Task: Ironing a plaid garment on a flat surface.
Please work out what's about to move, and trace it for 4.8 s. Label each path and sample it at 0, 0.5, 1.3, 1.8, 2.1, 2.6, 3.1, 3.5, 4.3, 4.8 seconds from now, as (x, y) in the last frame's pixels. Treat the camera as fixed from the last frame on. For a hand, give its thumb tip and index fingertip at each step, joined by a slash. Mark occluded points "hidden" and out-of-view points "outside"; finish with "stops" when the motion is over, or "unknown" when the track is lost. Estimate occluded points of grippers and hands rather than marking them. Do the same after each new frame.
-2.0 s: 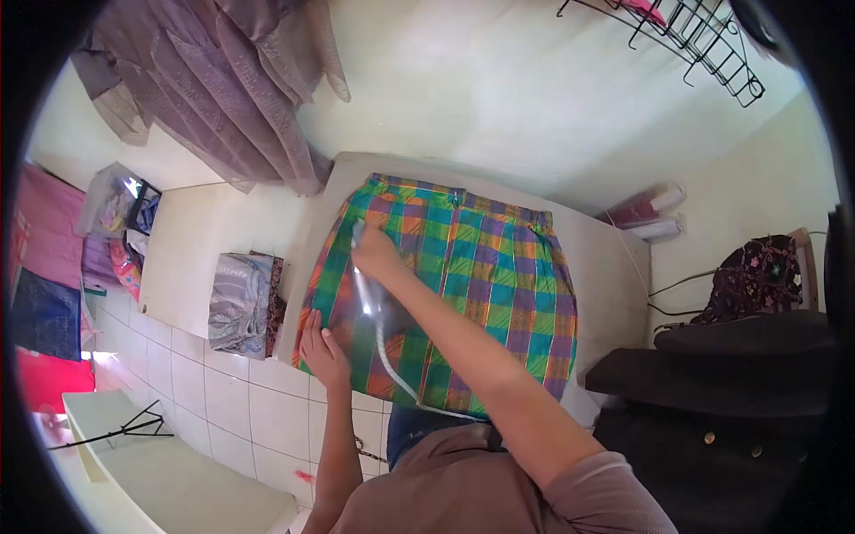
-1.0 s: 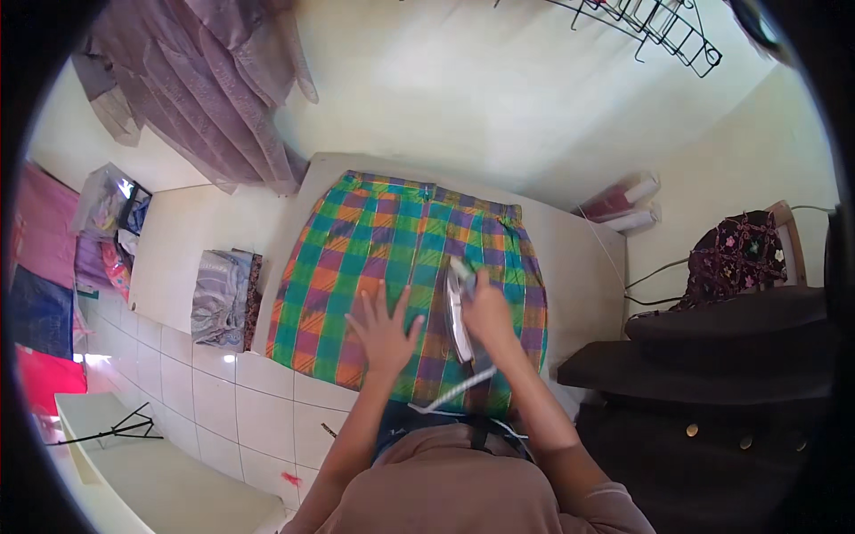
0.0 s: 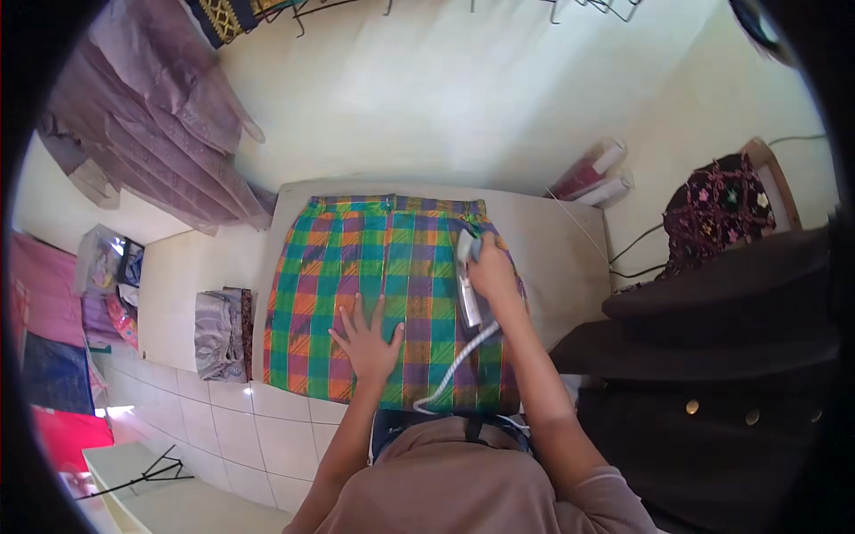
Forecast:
silver and blue-gray clothes iron: (472, 280) (508, 345) (502, 355) (492, 299) (501, 346) (549, 281) (597, 281) stops
green, orange and purple plaid skirt: (387, 296) (387, 296) (387, 296) (387, 296) (387, 296) (387, 296) (387, 296) (394, 302) (407, 317) (411, 309)
left hand: (400, 326)/(380, 299) (397, 326)/(378, 298) (396, 327)/(379, 299) (396, 327)/(379, 298) (398, 326)/(381, 299) (394, 327)/(379, 300) (311, 324)/(272, 314) (291, 349)/(263, 347) (288, 282)/(284, 273) (279, 261)/(275, 248)
right hand: (471, 260)/(486, 240) (496, 332)/(509, 314) (505, 338)/(516, 319) (495, 274)/(507, 253) (511, 333)/(524, 309) (555, 272)/(564, 254) (532, 342)/(550, 327) (508, 398)/(519, 395) (547, 255)/(549, 255) (542, 258)/(545, 251)

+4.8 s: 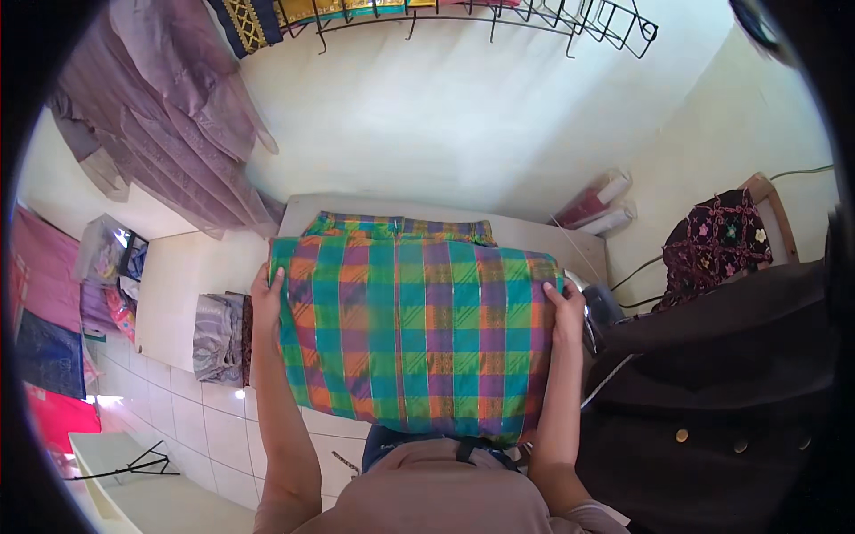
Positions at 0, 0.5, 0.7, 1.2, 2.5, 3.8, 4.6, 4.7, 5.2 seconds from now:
silver and blue-gray clothes iron: (596, 311) (596, 311) (596, 311) (596, 311) (587, 314) (462, 300) (496, 309) (505, 318) (525, 254)
green, orange and purple plaid skirt: (412, 327) (417, 312) (411, 316) (407, 308) stops
left hand: (283, 270)/(280, 257) (284, 216)/(278, 199) (291, 230)/(282, 214) (392, 297)/(377, 269) (358, 317)/(343, 293) (336, 322)/(323, 303) (330, 321)/(318, 300) (329, 320)/(317, 300) (350, 324)/(337, 301)
right hand: (543, 283)/(546, 276) (561, 239)/(562, 226) (538, 227)/(543, 212) (463, 290)/(474, 261) (589, 289)/(606, 279) (466, 269)/(486, 262) (488, 279)/(507, 276) (497, 288)/(517, 285) (520, 226)/(531, 231)

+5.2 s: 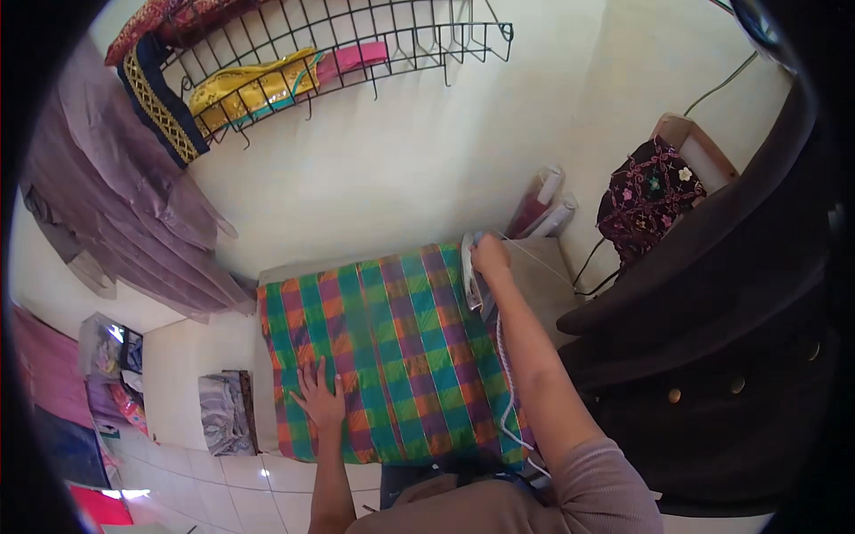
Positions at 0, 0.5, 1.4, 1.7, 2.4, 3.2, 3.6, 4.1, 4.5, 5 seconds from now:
silver and blue-gray clothes iron: (477, 276) (432, 358) (384, 346) (355, 317) (317, 334) (299, 353) (334, 368) (350, 301) (417, 369) (409, 312)
left hand: (337, 379)/(321, 361) (346, 391)/(326, 373) (319, 393)/(302, 378) (321, 399)/(303, 382) (314, 413)/(300, 400) (309, 421)/(292, 400) (308, 419)/(290, 399) (307, 420)/(293, 401) stops
right hand: (470, 252)/(482, 253) (417, 339)/(435, 332) (373, 335)/(386, 325) (337, 293)/(350, 283) (297, 315)/(309, 299) (279, 339)/(286, 320) (317, 348)/(320, 333) (335, 279)/(342, 266) (407, 357)/(422, 343) (397, 293)/(409, 279)

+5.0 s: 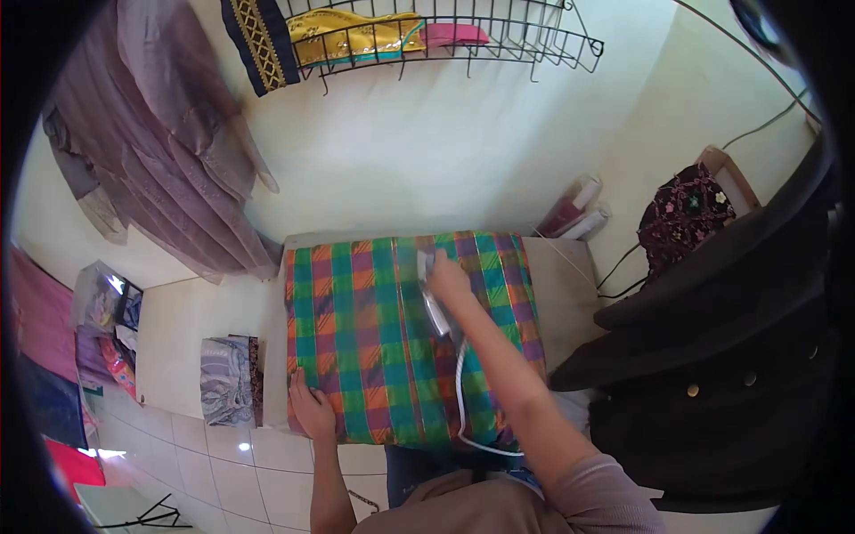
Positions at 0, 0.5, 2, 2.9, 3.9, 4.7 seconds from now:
silver and blue-gray clothes iron: (437, 295) (466, 309) (514, 288) (480, 323) (496, 380) (396, 418)
left hand: (312, 394)/(300, 373) (382, 360)/(368, 339) (404, 355)/(384, 330) unknown
right hand: (428, 274)/(441, 262) (461, 289)/(473, 277) (514, 263)/(528, 255) (477, 301)/(494, 291) (493, 362)/(508, 347) (389, 404)/(404, 384)

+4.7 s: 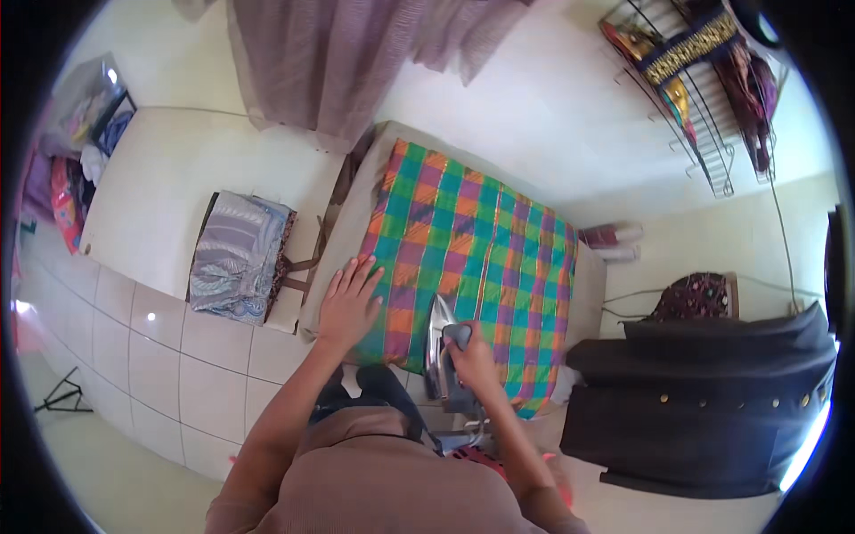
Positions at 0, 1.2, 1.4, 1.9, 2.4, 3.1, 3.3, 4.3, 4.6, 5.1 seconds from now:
silver and blue-gray clothes iron: (449, 351) (412, 203) (401, 256) (388, 248) (444, 323) (474, 339) (479, 331) (518, 275) (533, 327) (543, 315)
left hand: (379, 301)/(380, 270) (364, 295)/(365, 268) (355, 295)/(356, 266) (362, 292)/(354, 260) (364, 301)/(397, 288) (406, 303)/(409, 271) (421, 298)/(412, 265) (459, 298)/(458, 268) (455, 296)/(454, 268) (451, 303)/(455, 277)
right hand: (448, 336)/(467, 320) (416, 168)/(434, 149) (399, 225)/(415, 208) (397, 221)/(410, 210) (450, 307)/(463, 294) (475, 325)/(487, 313) (482, 318)/(494, 304) (522, 257)/(528, 247) (534, 315)/(545, 301) (548, 297)/(559, 287)

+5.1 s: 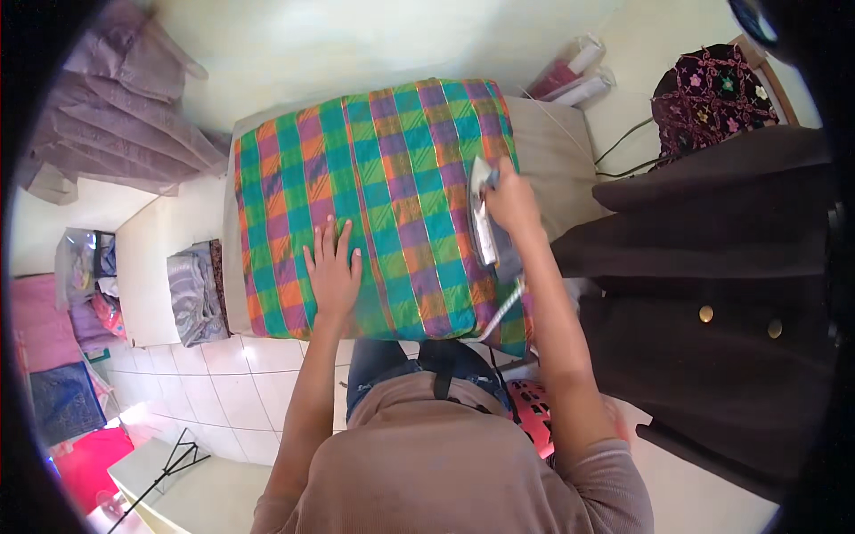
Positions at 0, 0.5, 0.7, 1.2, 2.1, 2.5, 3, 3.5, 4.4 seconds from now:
silver and blue-gray clothes iron: (490, 216) (498, 262) (463, 288) (389, 247) (273, 313) (290, 305) (561, 201) (586, 177) (587, 178)
left hand: (355, 252)/(346, 223) (311, 280)/(303, 254) (303, 291)/(293, 264) (301, 298)/(290, 269) (278, 291)/(259, 259) (266, 287)/(253, 261) (276, 269)/(245, 250) (271, 266)/(260, 259) (267, 303)/(268, 290)
right hand: (486, 190)/(499, 171) (513, 223)/(527, 211) (480, 240)/(494, 226) (399, 206)/(418, 180) (284, 271)/(292, 252) (304, 270)/(311, 261) (563, 195)/(578, 183) (586, 192)/(592, 183) (538, 261)/(536, 259)

